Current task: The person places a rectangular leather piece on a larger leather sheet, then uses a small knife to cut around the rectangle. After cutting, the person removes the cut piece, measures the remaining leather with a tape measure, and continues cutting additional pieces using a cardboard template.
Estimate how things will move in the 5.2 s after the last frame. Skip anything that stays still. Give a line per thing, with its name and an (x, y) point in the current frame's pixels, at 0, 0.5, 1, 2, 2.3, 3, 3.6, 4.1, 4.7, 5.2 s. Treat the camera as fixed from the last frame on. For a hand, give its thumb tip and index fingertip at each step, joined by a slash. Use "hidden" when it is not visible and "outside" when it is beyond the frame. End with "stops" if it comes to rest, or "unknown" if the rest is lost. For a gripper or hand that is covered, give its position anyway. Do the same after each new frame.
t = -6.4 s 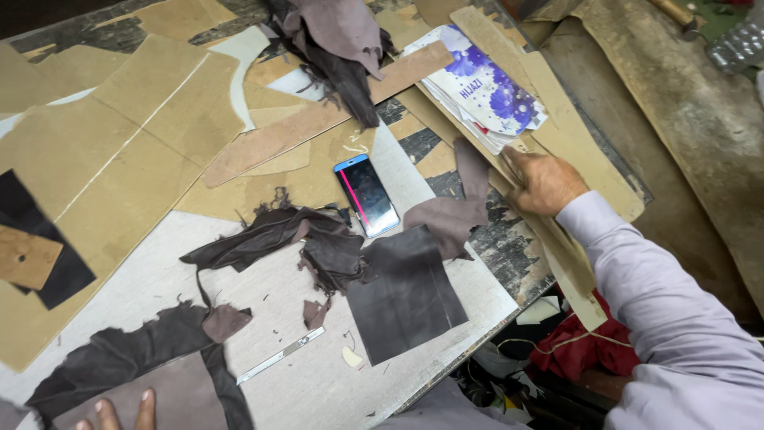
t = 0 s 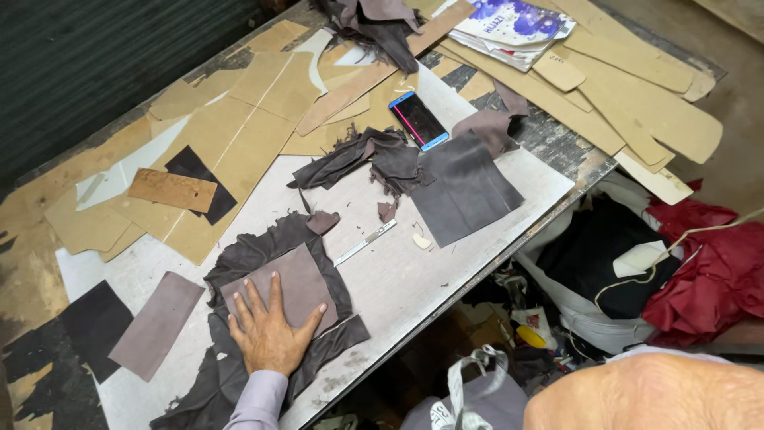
white tape measure: hidden (455, 403) (438, 331) (423, 269) (420, 261) (415, 259) (405, 245) (413, 247) (424, 248) (429, 245)
left hand: (323, 310)/(273, 275) (323, 309)/(273, 273) (321, 307)/(266, 268) (316, 312)/(259, 272) (312, 309)/(256, 272) (346, 280)/(332, 262) (339, 302)/(339, 288) (302, 292)/(300, 277) (310, 287)/(295, 271) (304, 283)/(302, 275)

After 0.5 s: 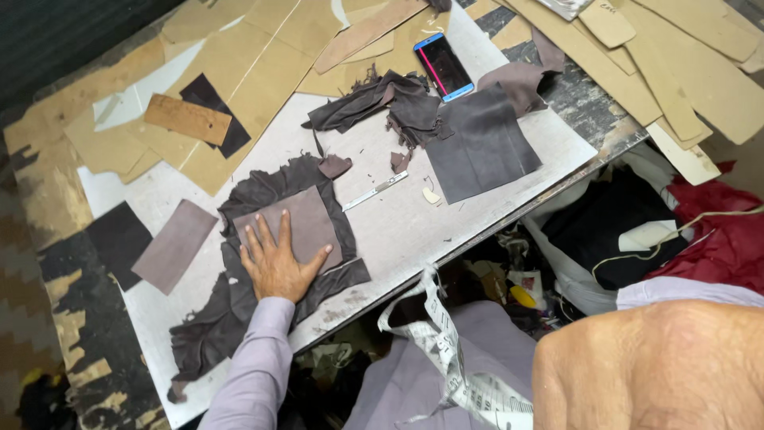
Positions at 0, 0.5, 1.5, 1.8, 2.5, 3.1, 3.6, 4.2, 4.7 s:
white tape measure: (444, 346) (437, 282) (430, 222) (428, 214) (423, 212) (415, 197) (423, 200) (434, 202) (439, 199)
left hand: (330, 250)/(284, 211) (328, 247)/(278, 206) (323, 252)/(270, 209) (320, 248)/(268, 208) (354, 226)/(342, 206) (346, 245)/(347, 232) (311, 232)/(310, 218) (319, 228)/(306, 211) (314, 224)/(312, 215)

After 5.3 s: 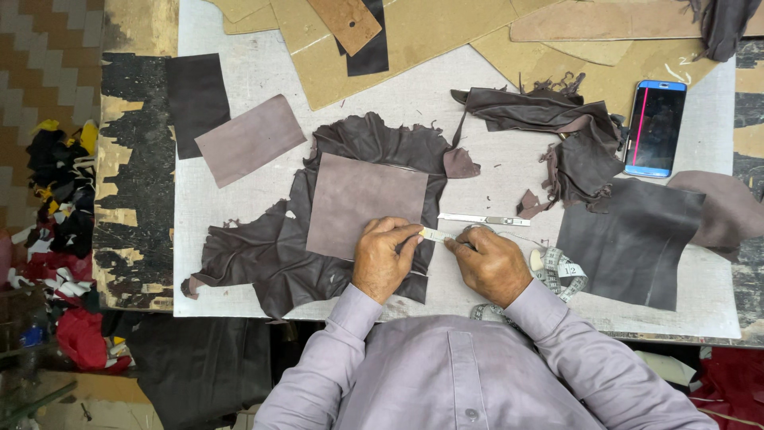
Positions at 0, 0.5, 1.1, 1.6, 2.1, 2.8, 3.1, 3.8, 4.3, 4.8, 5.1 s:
small metal knife: (483, 219) (483, 219) (483, 219) (483, 219) (461, 221) (503, 154) (410, 113) (306, 132) (291, 193) (300, 218) (313, 234)
white tape measure: (547, 272) (549, 272) (550, 272) (503, 264) (485, 245) stops
left hand: (419, 238)/(419, 227) (418, 239)/(420, 224) (420, 241)/(419, 229) (411, 236)/(411, 223) (375, 254)/(349, 218) (368, 250)/(343, 213) (369, 250)/(345, 215) (367, 248)/(341, 214) (366, 248)/(342, 217) (361, 246)/(336, 217) (366, 248)/(343, 217)
right hand: (455, 248)/(448, 243) (460, 247)/(444, 237) (462, 248)/(444, 237) (523, 209)/(525, 188) (468, 236)/(453, 218) (484, 216)/(479, 164) (395, 162)/(371, 112) (283, 149)/(278, 138) (280, 201)/(270, 192) (273, 212)/(245, 221) (295, 220)/(264, 234)

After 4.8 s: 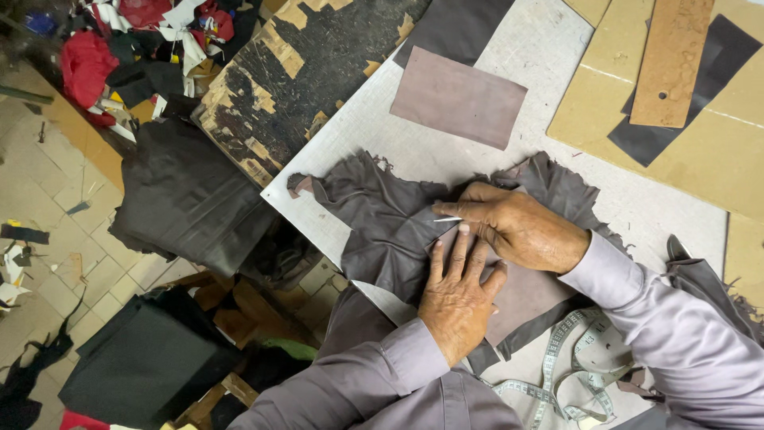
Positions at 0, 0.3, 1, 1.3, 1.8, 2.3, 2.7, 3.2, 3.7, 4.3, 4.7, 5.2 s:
small metal knife: (451, 220) (442, 239) (435, 242) (449, 234) (505, 199) (549, 173) (593, 186) (557, 278) (574, 256) (542, 206) (570, 246) (528, 362)
left hand: (498, 310)/(501, 265) (497, 312)/(501, 267) (497, 311)/(501, 267) (500, 310)/(504, 264) (503, 307)/(510, 261) (506, 310)/(512, 265) (506, 299)/(511, 263) (513, 285)/(531, 233) (516, 264)/(538, 224) (519, 263)/(542, 224) (519, 265)/(541, 225) (499, 279)/(535, 239)
right hand: (472, 226)/(440, 209) (474, 242)/(437, 230) (463, 254)/(446, 238) (481, 242)/(459, 227) (541, 203)/(514, 194) (588, 179)/(557, 167) (594, 204)/(596, 186) (553, 285)/(567, 259) (578, 278)/(587, 254) (561, 223)/(560, 206) (585, 265)/(583, 248) (514, 358)/(543, 338)

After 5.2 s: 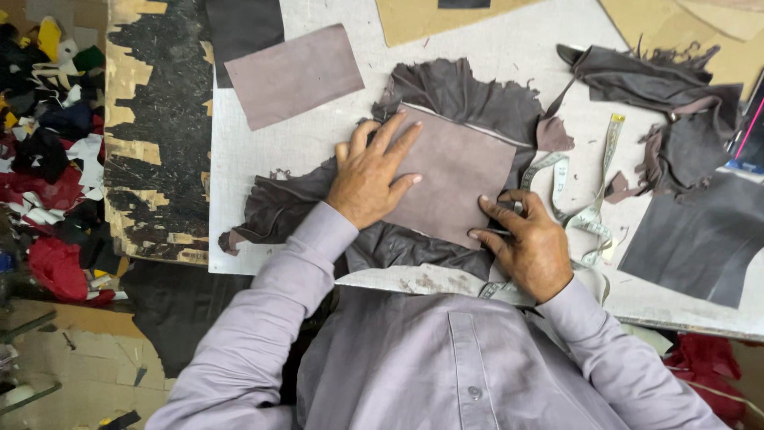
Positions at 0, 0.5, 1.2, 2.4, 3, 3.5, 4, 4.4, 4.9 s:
mauve square leather piece: (446, 177) (446, 177) (446, 177) (446, 177) (446, 177) (446, 177) (464, 174) (433, 201) (434, 138)
ragged dark leather sheet: (364, 233) (364, 233) (364, 233) (364, 233) (364, 233) (364, 233) (364, 233) (324, 203) (366, 222)
small metal knife: (497, 231) (447, 279) (418, 227) (373, 218) (489, 253) (520, 146) (541, 154) (562, 161) (593, 172)
left hand: (415, 182)/(415, 125) (390, 213)/(412, 149) (388, 210)/(410, 147) (383, 206)/(407, 146) (383, 208)/(409, 146) (388, 207)/(399, 87) (425, 197)/(412, 160) (391, 148)/(375, 136) (367, 125)/(361, 97)
right hand: (474, 236)/(485, 201) (430, 275)/(437, 239) (417, 244)/(408, 222) (388, 229)/(368, 214) (497, 260)/(486, 246) (470, 182)/(516, 142) (498, 196)/(512, 184) (492, 218)/(517, 191) (560, 139)/(566, 110)

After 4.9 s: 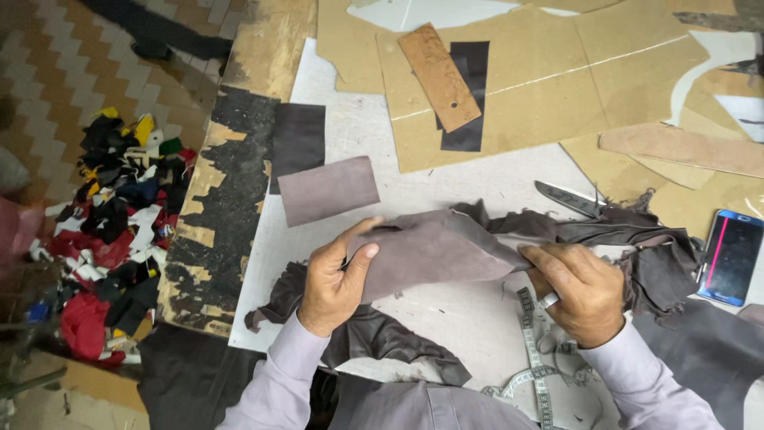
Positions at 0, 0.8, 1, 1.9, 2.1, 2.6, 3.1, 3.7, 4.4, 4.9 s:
mauve square leather piece: (430, 253) (400, 292) (400, 284) (369, 269) (371, 268) (369, 275) (369, 274) (386, 296) (374, 249) (338, 135)
ragged dark leather sheet: (370, 317) (418, 259) (419, 242) (404, 235) (405, 232) (401, 239) (398, 236) (377, 239) (392, 276) (392, 276)
small metal knife: (548, 300) hidden hidden (519, 257) (476, 268) (473, 268) (472, 261) (469, 266) (465, 272) (444, 283)
left hand: (373, 247)/(371, 226) (384, 273)/(371, 250) (378, 265)/(366, 244) (459, 263)/(458, 253) (451, 254)/(451, 244) (453, 257)/(450, 252) (455, 258)/(445, 258) (445, 259)/(438, 242) (363, 228)/(375, 207) (298, 137)/(258, 114)
right hand: (522, 270)/(524, 249) (491, 201)/(503, 197) (524, 184)/(541, 186) (510, 263)/(503, 243) (471, 267)/(473, 246) (471, 269)/(472, 243) (472, 281)/(473, 256) (429, 299)/(437, 283) (458, 270)/(457, 259) (453, 296)/(448, 281)

